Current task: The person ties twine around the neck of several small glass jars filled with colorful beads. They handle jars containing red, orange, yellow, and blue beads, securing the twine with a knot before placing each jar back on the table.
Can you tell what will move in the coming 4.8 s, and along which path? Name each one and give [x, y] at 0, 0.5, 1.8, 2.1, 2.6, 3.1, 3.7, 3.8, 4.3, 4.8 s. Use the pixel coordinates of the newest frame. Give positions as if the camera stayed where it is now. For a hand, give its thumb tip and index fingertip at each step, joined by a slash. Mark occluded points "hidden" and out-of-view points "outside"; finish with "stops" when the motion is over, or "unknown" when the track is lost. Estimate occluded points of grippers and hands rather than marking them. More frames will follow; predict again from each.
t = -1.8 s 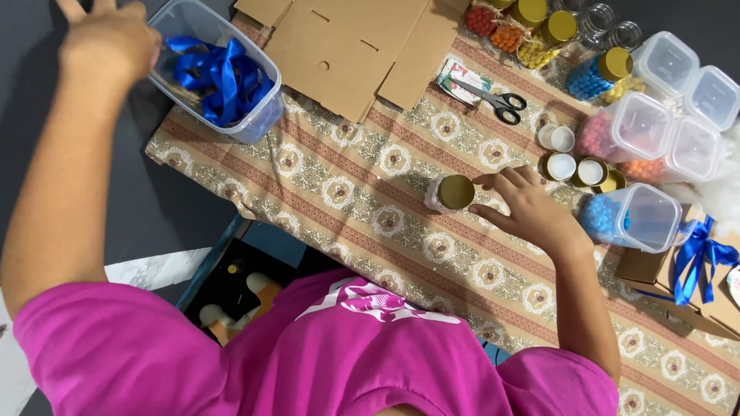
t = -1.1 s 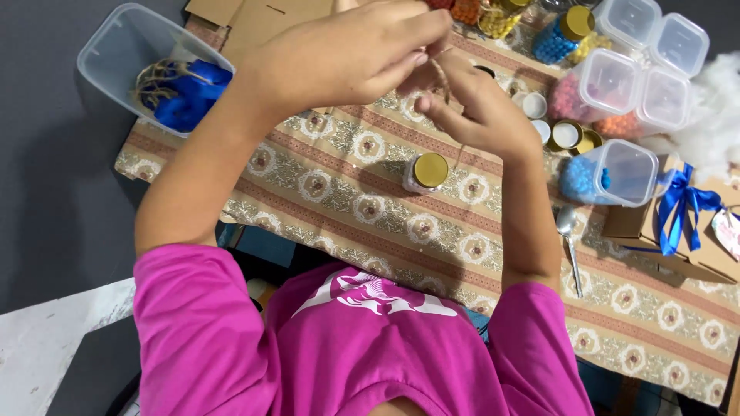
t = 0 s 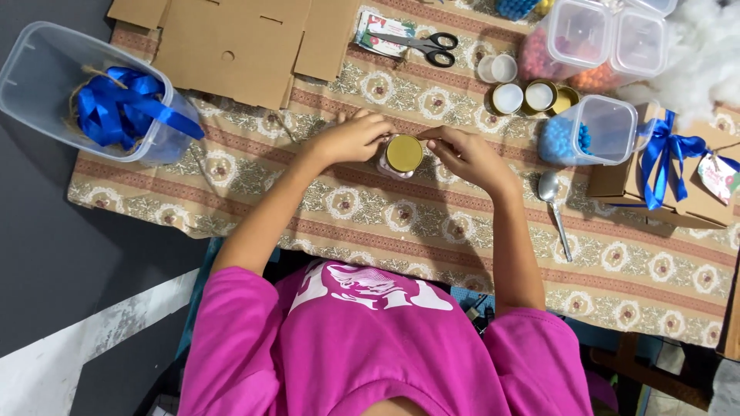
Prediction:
piece of jute twine: [414, 138] [409, 183] [414, 221] [384, 211] [390, 191] [394, 188] [393, 185] [396, 184] [395, 185] [396, 176]
left hand: [379, 144]/[392, 136] [371, 178]/[377, 168] [407, 199]/[433, 188] [394, 181]/[424, 176] [390, 178]/[415, 179] [393, 188]/[413, 184] [378, 196]/[383, 190] [379, 198]/[385, 192] [379, 210]/[388, 201] [368, 185]/[374, 172]
right hand: [428, 145]/[419, 136] [429, 191]/[428, 176] [417, 242]/[414, 230] [407, 258]/[398, 246] [385, 214]/[393, 206] [410, 213]/[411, 211] [406, 195]/[403, 190] [410, 189]/[408, 187] [409, 197]/[410, 196] [433, 168]/[425, 172]

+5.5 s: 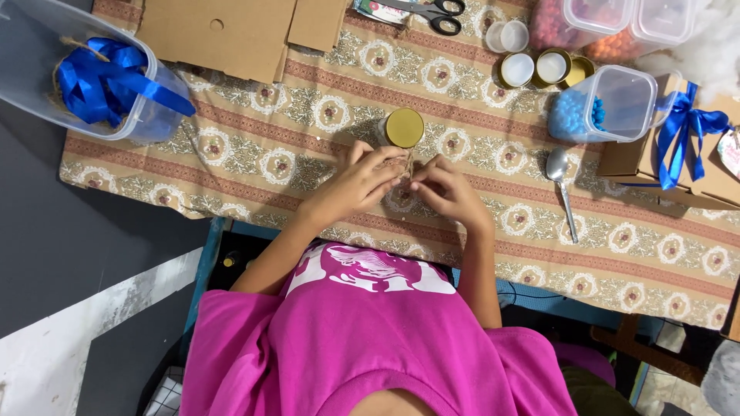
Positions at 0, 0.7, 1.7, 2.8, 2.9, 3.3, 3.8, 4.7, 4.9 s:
gold-lidded glass jar of pale beads: [401, 131] [401, 131] [401, 131] [401, 136] [403, 139] [405, 134] [407, 134] [406, 133] [409, 117]
piece of jute twine: [408, 165] [412, 171] [412, 162] [402, 159] [403, 159] [404, 154] [420, 154] [416, 150] [413, 139]
left hand: [394, 184]/[398, 178] [399, 186]/[409, 172] [401, 194]/[404, 185] [355, 179]/[374, 172] [348, 175]/[364, 172] [347, 158]/[351, 150] [410, 162]/[415, 108] [390, 148]/[428, 121] [387, 123]/[428, 102]
right hand: [413, 190]/[412, 184] [417, 192]/[416, 187] [420, 165]/[434, 155] [452, 148]/[452, 148] [455, 149]/[455, 148] [454, 158]/[456, 153] [432, 155]/[440, 146] [432, 150]/[432, 145] [426, 152]/[426, 145]

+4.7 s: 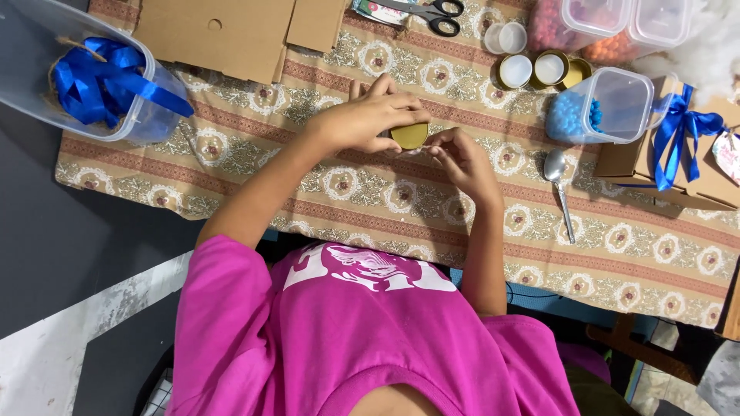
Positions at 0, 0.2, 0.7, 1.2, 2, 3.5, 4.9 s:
gold-lidded glass jar of pale beads: [408, 134] [411, 118] [418, 121] [418, 121] [425, 167] [416, 168] [416, 158]
left hand: [391, 149]/[430, 123] [389, 124]/[431, 103] [394, 148]/[398, 141] [377, 128]/[394, 122] [408, 176]/[423, 148] [409, 165]/[418, 151] [414, 146]/[420, 129]

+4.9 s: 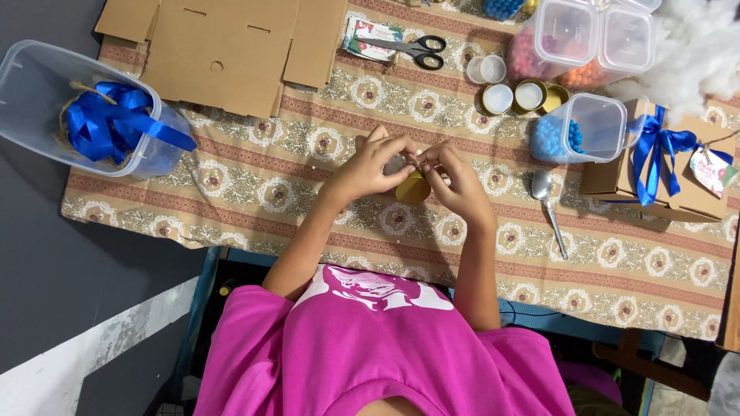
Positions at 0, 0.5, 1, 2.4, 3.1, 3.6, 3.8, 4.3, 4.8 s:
left hand: [406, 171]/[410, 155] [401, 176]/[403, 160] [406, 170]/[406, 154] [399, 167]/[403, 153] [415, 156]/[415, 152] [417, 158]/[420, 163] [412, 155]/[416, 162] [415, 154]/[422, 159] [420, 166]/[423, 154]

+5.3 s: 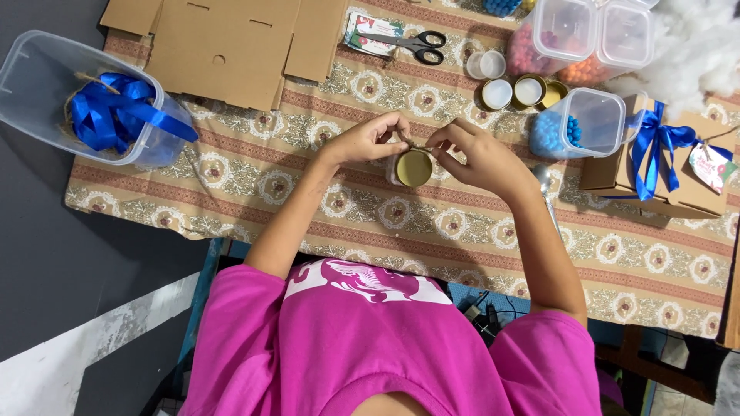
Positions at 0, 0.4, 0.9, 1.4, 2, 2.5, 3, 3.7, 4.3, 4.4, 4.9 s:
gold-lidded glass jar of pale beads: [410, 169] [410, 174] [407, 169] [403, 142] [405, 143] [405, 143] [405, 143] [410, 145] [416, 151] [414, 155] [407, 176]
piece of jute twine: [416, 147] [415, 153] [406, 147] [394, 165] [396, 166] [407, 163] [406, 163] [409, 162] [408, 163] [408, 161] [415, 159]
left hand: [405, 150]/[405, 139] [411, 155]/[411, 146] [403, 152]/[404, 138] [368, 208]/[378, 190] [379, 156]/[376, 152] [390, 168]/[381, 161] [383, 167]/[390, 164] [380, 157]/[388, 156] [401, 182]/[407, 157] [401, 175]/[404, 156] [406, 163]/[411, 153]
right hand: [436, 155]/[433, 144] [427, 154]/[424, 146] [433, 141]/[438, 124] [438, 151]/[433, 152] [411, 179]/[410, 171] [424, 161]/[426, 156] [424, 170]/[425, 165] [425, 168]/[427, 164] [406, 173]/[411, 169] [409, 168]/[413, 166] [424, 153]/[427, 152]

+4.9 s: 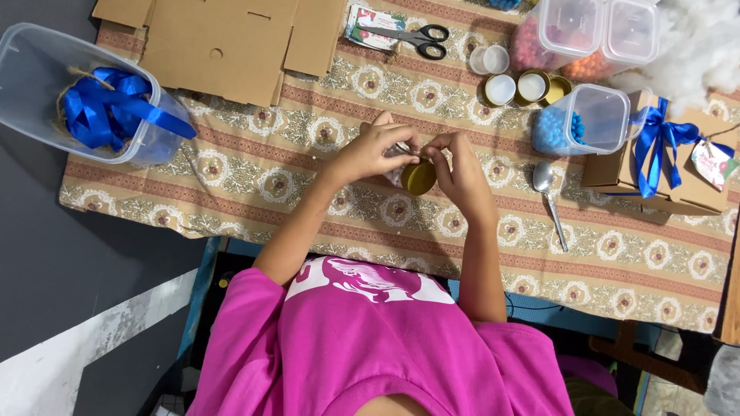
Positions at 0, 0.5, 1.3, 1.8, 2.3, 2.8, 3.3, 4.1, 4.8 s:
gold-lidded glass jar of pale beads: [412, 174] [405, 173] [394, 171] [395, 170] [403, 166] [405, 150] outside outside outside
piece of jute twine: [420, 157] [412, 152] [409, 150] [409, 145] [408, 147] [395, 147] outside outside outside
left hand: [410, 161]/[415, 151] [406, 157]/[407, 144] [408, 146]/[408, 138] [404, 148]/[401, 154] [398, 144]/[391, 151] [374, 187]/[373, 159] [298, 244]/[286, 203] stops
right hand: [429, 151]/[433, 150] [419, 157]/[419, 152] [414, 154]/[417, 149] [418, 153]/[419, 151] [427, 154]/[430, 152] [406, 168]/[415, 134] [503, 9]/outside outside outside

